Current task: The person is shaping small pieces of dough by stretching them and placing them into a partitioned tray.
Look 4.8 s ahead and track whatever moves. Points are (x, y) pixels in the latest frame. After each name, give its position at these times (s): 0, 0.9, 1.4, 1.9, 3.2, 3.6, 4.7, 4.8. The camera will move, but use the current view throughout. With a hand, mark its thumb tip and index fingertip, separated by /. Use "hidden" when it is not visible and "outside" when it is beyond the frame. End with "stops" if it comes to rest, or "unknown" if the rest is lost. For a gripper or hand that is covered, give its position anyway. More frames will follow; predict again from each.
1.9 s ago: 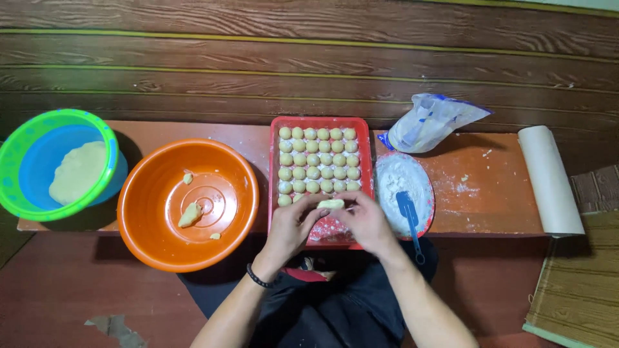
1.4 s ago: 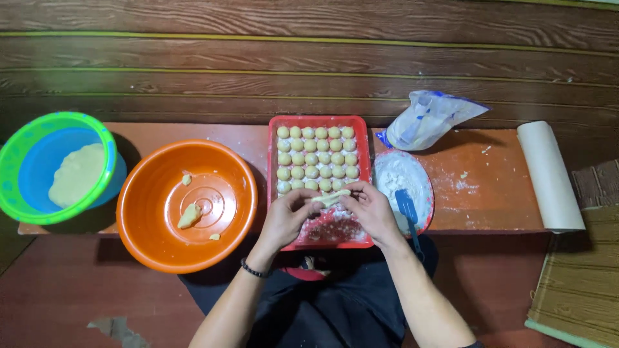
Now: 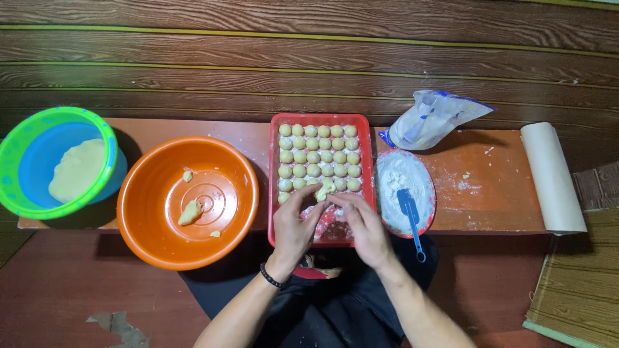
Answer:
small pale yellow dough piece: (325, 189) (335, 195) (337, 199) (336, 184) (330, 195) (332, 194) (324, 189) (329, 189)
left hand: (328, 204)/(318, 183) (325, 204)/(322, 191) (322, 207)/(320, 195) (324, 198)/(319, 179) (321, 199)/(320, 188) (322, 202)/(320, 191) (329, 203)/(317, 183) (325, 202)/(319, 184)
right hand: (346, 203)/(327, 195) (345, 197)/(344, 184) (351, 194)/(351, 183) (353, 194)/(352, 179) (338, 201)/(339, 186) (345, 196)/(346, 182) (346, 203)/(343, 179) (345, 196)/(350, 170)

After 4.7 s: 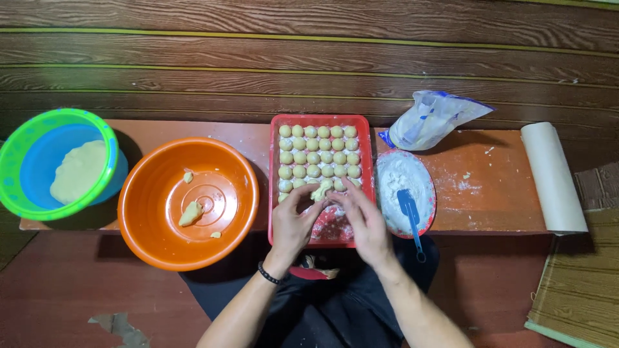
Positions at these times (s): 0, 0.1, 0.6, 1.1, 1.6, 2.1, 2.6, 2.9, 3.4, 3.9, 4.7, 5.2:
small pale yellow dough piece: (323, 189) (328, 189) (328, 195) (328, 193) (330, 189) (325, 188) (330, 196) (334, 198) (332, 197) (331, 190) (327, 196) (333, 194)
left hand: (328, 203)/(316, 183) (324, 202)/(319, 184) (327, 202)/(324, 189) (319, 195)/(316, 183) (314, 191)/(309, 180) (334, 205)/(319, 178) (326, 200)/(327, 189) (327, 204)/(326, 192) (319, 198)/(317, 188) (318, 192)/(316, 181) (326, 203)/(325, 187) (325, 201)/(324, 188)
right hand: (345, 203)/(342, 179) (344, 196)/(349, 170) (328, 205)/(329, 187) (337, 200)/(338, 184) (349, 192)/(346, 180) (340, 204)/(347, 170) (334, 208)/(333, 189) (336, 206)/(336, 190) (344, 199)/(343, 188) (358, 192)/(349, 181) (329, 208)/(329, 191) (345, 197)/(345, 184)

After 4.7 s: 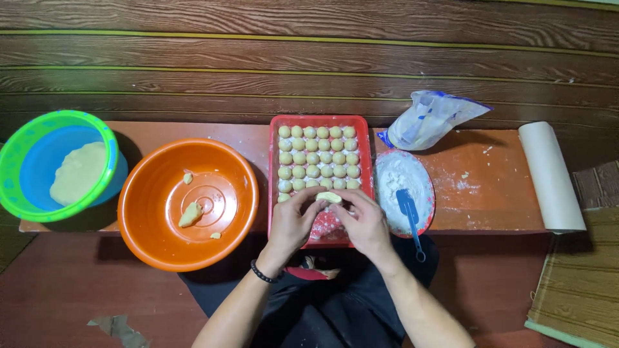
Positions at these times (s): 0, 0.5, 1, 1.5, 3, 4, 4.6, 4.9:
small pale yellow dough piece: (328, 197) (333, 195) (332, 194) (330, 189) (328, 199) (328, 185) (328, 195) (329, 195)
left hand: (326, 204)/(325, 188) (326, 202)/(325, 189) (317, 194)/(317, 183) (311, 192)/(311, 181) (316, 201)/(315, 189) (334, 206)/(321, 176) (327, 202)/(326, 189) (322, 202)/(320, 189)
right hand: (329, 209)/(330, 192) (345, 198)/(345, 186) (348, 200)/(348, 187) (350, 193)/(348, 182) (338, 206)/(337, 192) (333, 210)/(333, 186) (332, 205)/(332, 189) (339, 199)/(338, 185)

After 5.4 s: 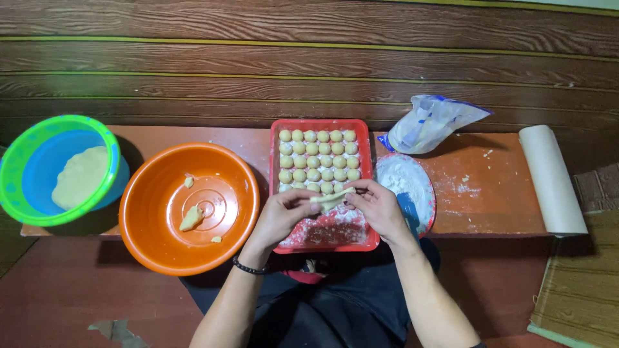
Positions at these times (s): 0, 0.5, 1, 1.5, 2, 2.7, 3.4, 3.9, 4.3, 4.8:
small pale yellow dough piece: (332, 199) (331, 186) (327, 195) (323, 205) (298, 201) hidden hidden hidden hidden hidden
left hand: (320, 209)/(318, 194) (324, 206)/(317, 183) (327, 208)/(322, 191) (301, 186)/(321, 181) (285, 176)/(293, 204) (294, 196)/(330, 178) (290, 191)/(338, 183) (322, 215)/(324, 196) (291, 182)/(333, 168) (326, 209)/(347, 203)
right hand: (348, 196)/(347, 185) (342, 207)/(346, 183) (346, 204)/(339, 197) (322, 217)/(327, 202) (328, 226)/(318, 218) (284, 254)/(273, 196) (308, 206)/(288, 168) (297, 211)/(301, 164) (276, 249)/(269, 194) (316, 207)/(318, 161)

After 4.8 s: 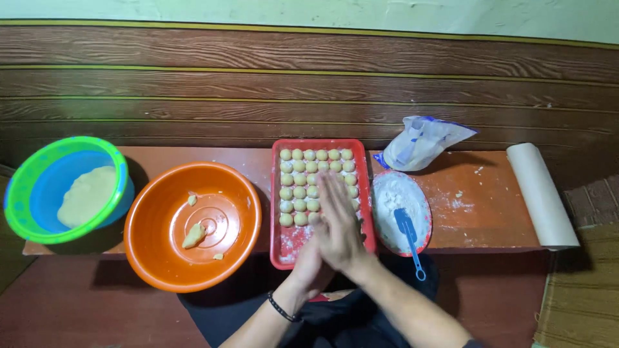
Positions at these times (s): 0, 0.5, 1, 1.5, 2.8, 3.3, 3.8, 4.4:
left hand: (325, 223)/(346, 217) (318, 231)/(327, 213) (299, 205)/(324, 198) (291, 220)/(306, 204) (293, 200)/(331, 190) (321, 223)/(335, 203) (310, 211)/(324, 209) (325, 236)/(321, 206)
right hand: (317, 219)/(318, 176) (309, 223)/(312, 184) (306, 242)/(306, 202) (284, 270)/(285, 217) (285, 269)/(276, 222) (292, 242)/(295, 191) (299, 217)/(303, 171) (307, 241)/(303, 195)

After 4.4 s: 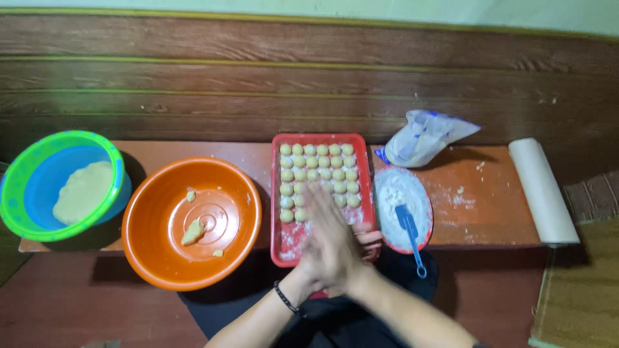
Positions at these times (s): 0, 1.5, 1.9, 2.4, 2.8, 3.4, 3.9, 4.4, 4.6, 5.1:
small pale yellow dough piece: hidden hidden hidden (326, 234) (320, 224) (345, 235) (347, 217) stops
left hand: (326, 232)/(322, 203) (319, 223)/(333, 229) (281, 210)/(299, 194) (321, 214)/(335, 203) (314, 204)/(325, 193) (325, 233)/(326, 233) (299, 226)/(305, 240) stops
right hand: (307, 237)/(303, 191) (313, 220)/(310, 177) (278, 269)/(277, 221) (327, 208)/(321, 177) (343, 219)/(341, 200) (341, 245)/(346, 232) (343, 222)/(349, 211) stops

